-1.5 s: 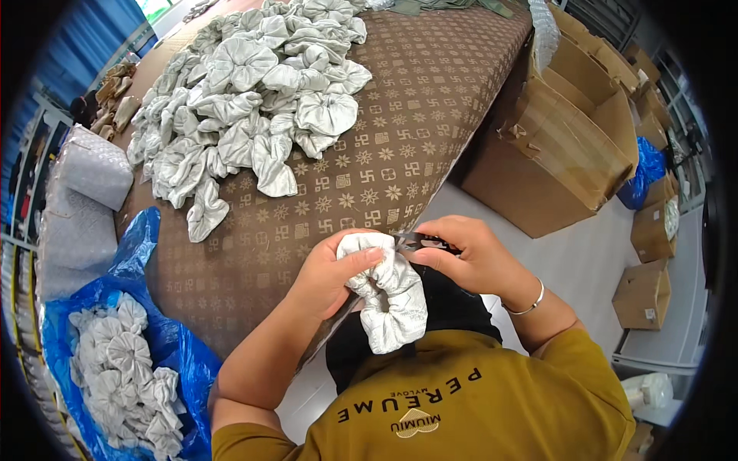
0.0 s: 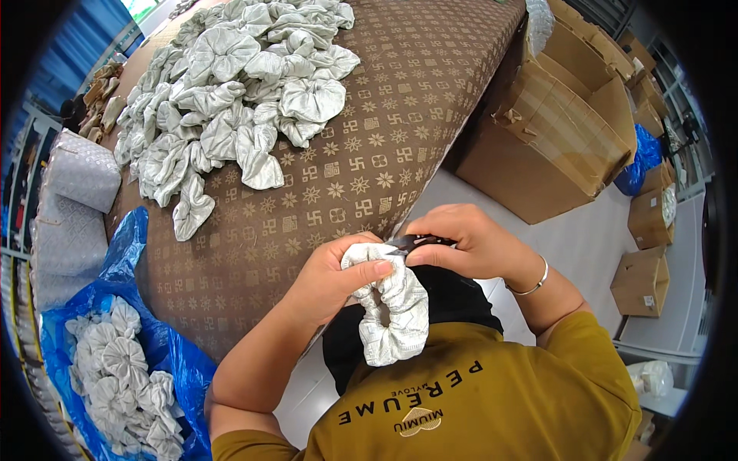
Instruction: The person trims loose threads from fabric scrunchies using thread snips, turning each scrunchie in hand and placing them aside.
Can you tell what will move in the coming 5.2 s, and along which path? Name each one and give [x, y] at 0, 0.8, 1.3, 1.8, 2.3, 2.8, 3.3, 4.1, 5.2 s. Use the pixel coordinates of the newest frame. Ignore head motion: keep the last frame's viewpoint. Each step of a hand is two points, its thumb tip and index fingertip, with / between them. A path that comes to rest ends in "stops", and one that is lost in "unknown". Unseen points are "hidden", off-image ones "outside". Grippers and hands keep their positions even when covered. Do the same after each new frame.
white fabric scrunchie: [390, 303] [394, 295] [391, 286] [385, 279] [388, 288] [393, 296] [380, 255] [385, 271] [386, 274]
black thread snips: [417, 242] [409, 230] [409, 226] [396, 225] [399, 234] [413, 239] [418, 214] [395, 225] [432, 219]
left hand: [386, 263]/[389, 255] [384, 263]/[386, 248] [382, 259]/[380, 244] [371, 248]/[368, 231] [378, 256]/[377, 240] [379, 264]/[379, 247] [361, 232]/[359, 215] [367, 241]/[367, 225] [375, 250]/[366, 234]
right hand: [416, 258]/[412, 242] [391, 247]/[398, 245] [393, 247]/[397, 239] [397, 240]/[401, 223] [400, 246]/[408, 236] [397, 260]/[399, 241] [408, 228]/[411, 205] [400, 240]/[403, 218] [403, 247]/[400, 246]

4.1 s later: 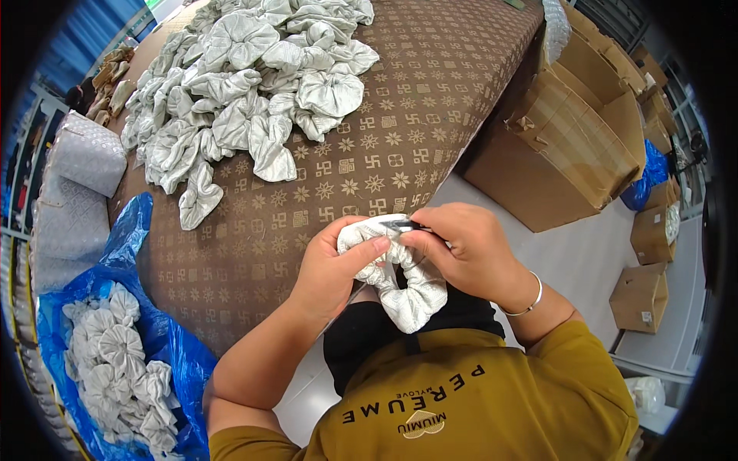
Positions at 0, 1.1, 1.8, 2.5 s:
white fabric scrunchie: [398, 272] [399, 274] [436, 312] [444, 354]
black thread snips: [411, 226] [448, 222] [482, 256] [470, 296]
left hand: [382, 241]/[382, 224] [390, 250]/[382, 233] [425, 294]/[427, 276] [438, 325]/[446, 307]
right hand: [415, 241]/[419, 219] [419, 249]/[415, 247] [460, 275]/[453, 269] [477, 309]/[471, 287]

